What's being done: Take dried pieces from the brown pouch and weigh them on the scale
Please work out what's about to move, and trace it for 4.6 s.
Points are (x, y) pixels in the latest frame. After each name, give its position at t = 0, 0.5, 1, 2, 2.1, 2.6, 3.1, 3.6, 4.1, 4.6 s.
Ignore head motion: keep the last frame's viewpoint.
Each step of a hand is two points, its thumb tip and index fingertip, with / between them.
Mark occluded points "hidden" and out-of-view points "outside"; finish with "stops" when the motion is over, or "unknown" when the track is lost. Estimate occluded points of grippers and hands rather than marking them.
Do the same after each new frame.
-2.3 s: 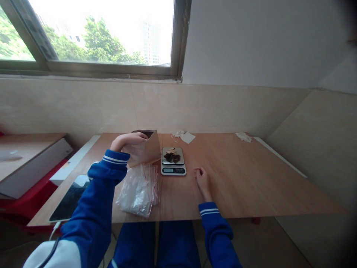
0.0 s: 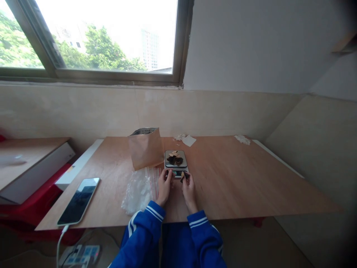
dark dried peel piece: (185, 176) (192, 174) (188, 153) (180, 154) stops
tan dried peel piece: (169, 176) (171, 177) (173, 179) (182, 189) (180, 186) (183, 189) (181, 180) (187, 188) stops
left hand: (173, 171)/(173, 171) (170, 169)/(171, 174) (171, 172)/(173, 178) (180, 181)/(176, 190) (178, 179)/(176, 188) (182, 181)/(182, 191) (180, 178)/(180, 182) (181, 174)/(183, 172) (144, 126)/(146, 124) (149, 133)/(148, 137)
right hand: (183, 175)/(183, 174) (192, 171)/(190, 176) (186, 152)/(187, 153) (203, 159)/(197, 161) (204, 159)/(197, 161) (202, 158)/(195, 162) (198, 158)/(193, 163) (198, 159)/(193, 164) (184, 166)/(181, 160) (185, 165)/(184, 164)

